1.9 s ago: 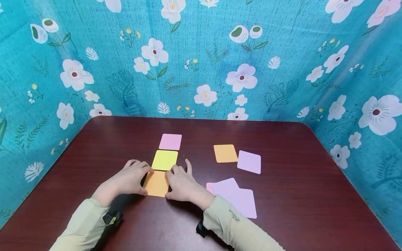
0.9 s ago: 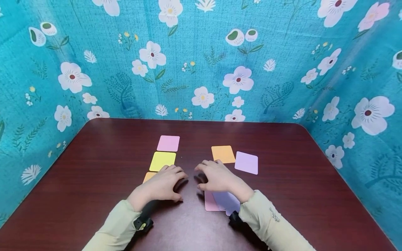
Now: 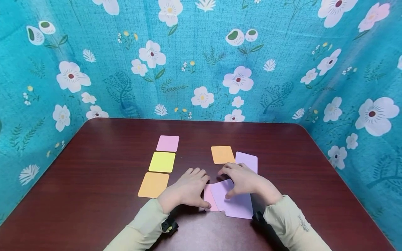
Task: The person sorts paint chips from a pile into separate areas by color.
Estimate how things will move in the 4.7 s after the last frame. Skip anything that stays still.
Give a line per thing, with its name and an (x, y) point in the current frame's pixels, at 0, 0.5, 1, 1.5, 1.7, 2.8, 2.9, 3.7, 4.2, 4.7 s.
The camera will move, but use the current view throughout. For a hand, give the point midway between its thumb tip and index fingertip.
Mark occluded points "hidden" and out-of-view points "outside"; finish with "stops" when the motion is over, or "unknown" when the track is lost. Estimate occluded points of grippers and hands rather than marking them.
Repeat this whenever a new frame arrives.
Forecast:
light purple square paint chip: (223, 193) (222, 193) (223, 191) (220, 190) (218, 188) (189, 192) (186, 194) (165, 206) (153, 212) (145, 214)
left hand: (212, 195) (216, 196) (218, 197) (216, 196) (213, 194) (186, 194) (183, 195) (161, 208) (150, 216) (141, 217)
right hand: (226, 187) (229, 189) (228, 190) (228, 192) (225, 194) (201, 194) (199, 195) (178, 211) (167, 219) (159, 223)

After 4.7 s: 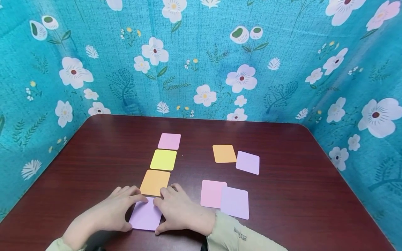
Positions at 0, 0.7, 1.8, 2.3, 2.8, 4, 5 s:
pink square paint chip: (213, 193) (213, 193) (213, 193) (213, 193) (213, 194) (200, 179) (186, 162)
light purple square paint chip: (235, 202) (235, 202) (235, 202) (235, 202) (235, 202) (219, 188) (205, 173)
left hand: (142, 215) (141, 216) (187, 199) (204, 196) (211, 198) (197, 181) (186, 163)
right hand: (160, 222) (157, 221) (204, 200) (222, 199) (224, 198) (212, 182) (199, 163)

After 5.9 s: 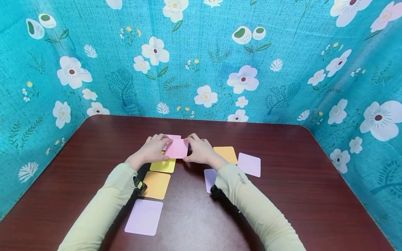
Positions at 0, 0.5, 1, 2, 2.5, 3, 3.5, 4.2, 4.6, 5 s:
pink square paint chip: (177, 149) (173, 145) (169, 142) stops
light purple square paint chip: (210, 180) (210, 180) (210, 180) (210, 180) (210, 180) (210, 180) (210, 180) (210, 180) (221, 186) (220, 188)
left hand: (174, 150) (169, 147) (166, 143) (165, 144) (173, 144) (185, 151) (195, 159) (208, 176) (212, 183) (212, 184)
right hand: (187, 150) (184, 147) (180, 144) (184, 144) (189, 147) (199, 155) (210, 164) (222, 178) (223, 181) (223, 183)

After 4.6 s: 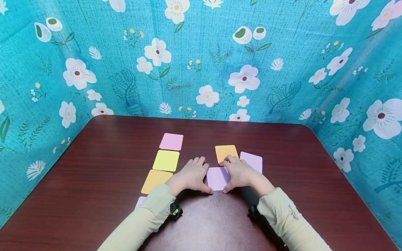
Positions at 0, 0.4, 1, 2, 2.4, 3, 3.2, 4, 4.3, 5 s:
light purple square paint chip: (219, 178) (218, 179) (218, 180) (208, 169) (203, 163) (200, 154) (199, 151) (198, 144) (196, 147) (190, 162)
left hand: (213, 181) (213, 182) (213, 183) (206, 170) (201, 163) (198, 154) (196, 153) (195, 147) (195, 148) (186, 161)
right hand: (225, 179) (225, 181) (225, 181) (216, 169) (216, 165) (211, 156) (210, 154) (208, 148) (207, 150) (200, 164)

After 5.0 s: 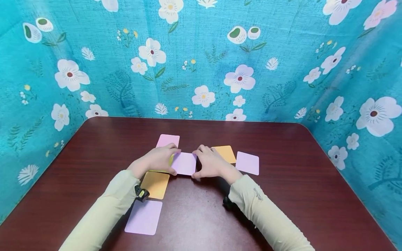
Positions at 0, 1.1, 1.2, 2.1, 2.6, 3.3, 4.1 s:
light purple square paint chip: (184, 164) (167, 191) (165, 194) (153, 214) (146, 220) (146, 217) (152, 227)
left hand: (182, 163) (163, 193) (161, 195) (148, 214) (141, 221) (140, 220) (148, 212)
right hand: (196, 165) (179, 194) (177, 195) (166, 217) (159, 224) (158, 221) (165, 209)

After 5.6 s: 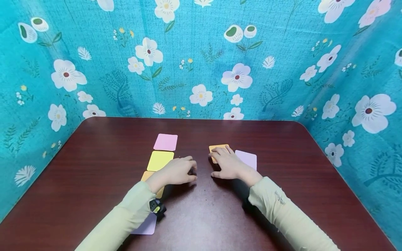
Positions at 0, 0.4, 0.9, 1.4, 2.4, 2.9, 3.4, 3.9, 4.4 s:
orange square paint chip: (217, 150) (217, 150) (219, 154) (218, 157) (214, 159) (210, 161) (204, 162) (197, 166) (186, 171)
left hand: (199, 175) (206, 166) (212, 158) (214, 158) (212, 161) (206, 161) (199, 162) (193, 165) (182, 171)
right hand: (213, 165) (220, 158) (224, 155) (224, 156) (220, 159) (219, 161) (214, 164) (207, 167) (198, 172)

